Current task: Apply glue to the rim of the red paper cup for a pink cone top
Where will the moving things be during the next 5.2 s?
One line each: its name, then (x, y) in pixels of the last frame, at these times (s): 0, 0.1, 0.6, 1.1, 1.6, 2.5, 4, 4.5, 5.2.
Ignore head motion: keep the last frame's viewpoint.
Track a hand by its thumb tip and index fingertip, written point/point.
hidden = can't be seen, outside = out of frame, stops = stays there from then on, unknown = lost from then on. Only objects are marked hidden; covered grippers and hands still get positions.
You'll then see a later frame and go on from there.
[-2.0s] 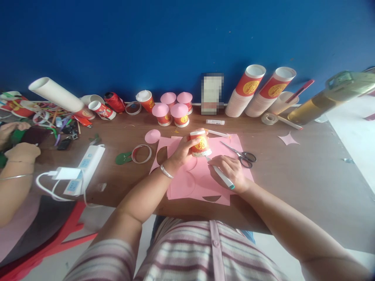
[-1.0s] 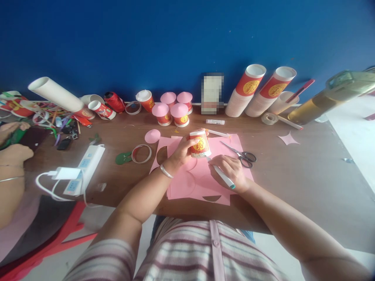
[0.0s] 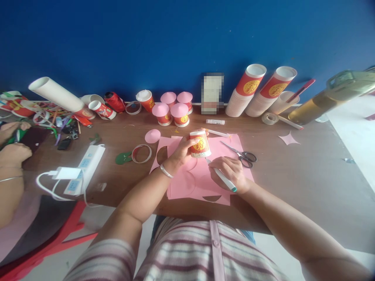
white marker with green end: (223, 177) (223, 178) (223, 176) (221, 175) (222, 179) (221, 171) (224, 175) (227, 176) (220, 163)
right hand: (213, 166)/(208, 167) (213, 166)/(208, 168) (213, 164)/(209, 166) (213, 164)/(209, 166) (212, 166)/(208, 168) (212, 165)/(207, 163) (213, 166)/(211, 168) (214, 165)/(211, 166) (212, 157)/(211, 158)

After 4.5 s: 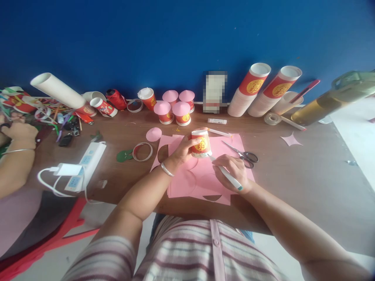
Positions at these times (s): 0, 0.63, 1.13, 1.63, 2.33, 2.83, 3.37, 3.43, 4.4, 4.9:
white marker with green end: (229, 176) (221, 162) (223, 161) (224, 160) (227, 158) (227, 160) (228, 157) (228, 158) (225, 161) (224, 161)
right hand: (216, 165)/(213, 165) (214, 156)/(212, 157) (218, 154)/(216, 156) (219, 153)/(217, 155) (221, 151)/(219, 152) (221, 153)/(217, 154) (222, 151)/(220, 150) (221, 151)/(220, 152) (218, 155)/(216, 155) (217, 155)/(215, 155)

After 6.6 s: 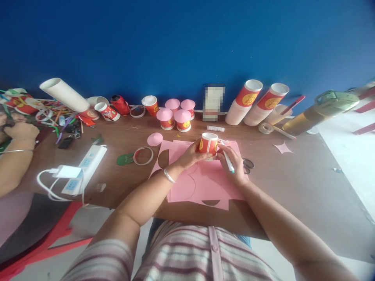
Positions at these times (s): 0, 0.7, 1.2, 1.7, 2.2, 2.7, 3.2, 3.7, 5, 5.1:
white marker with green end: (228, 160) (227, 165) (215, 161) (217, 163) (224, 160) (226, 159) (227, 160) (225, 166) (212, 166) (212, 167)
left hand: (214, 155)/(215, 141) (213, 155)/(212, 144) (214, 156)/(209, 144) (214, 155)/(209, 145) (212, 152)/(210, 142) (212, 152)/(212, 145) (211, 151)/(207, 148) (211, 151)/(207, 146) (215, 156)/(207, 145) unknown
right hand: (219, 155)/(217, 146) (217, 155)/(215, 152) (210, 155)/(205, 153) (211, 154)/(207, 152) (216, 150)/(213, 150) (218, 148)/(216, 149) (217, 151)/(216, 153) (216, 155)/(214, 158) (211, 160)/(203, 157) (211, 160)/(203, 159)

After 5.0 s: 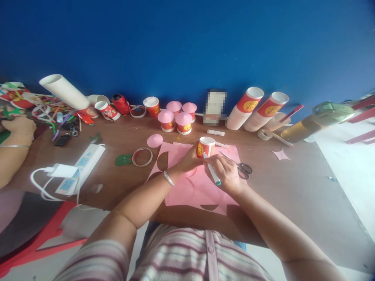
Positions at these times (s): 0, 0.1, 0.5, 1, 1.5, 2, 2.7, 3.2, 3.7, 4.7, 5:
white marker with green end: (213, 171) (212, 172) (212, 172) (216, 171) (219, 169) (221, 167) (229, 164) (228, 166) (222, 168) stops
right hand: (212, 164)/(204, 161) (211, 165)/(204, 163) (212, 166)/(204, 164) (213, 162)/(208, 162) (214, 159)/(211, 160) (215, 158)/(213, 160) (217, 154)/(216, 157) (219, 155)/(216, 158) (214, 161)/(211, 157) stops

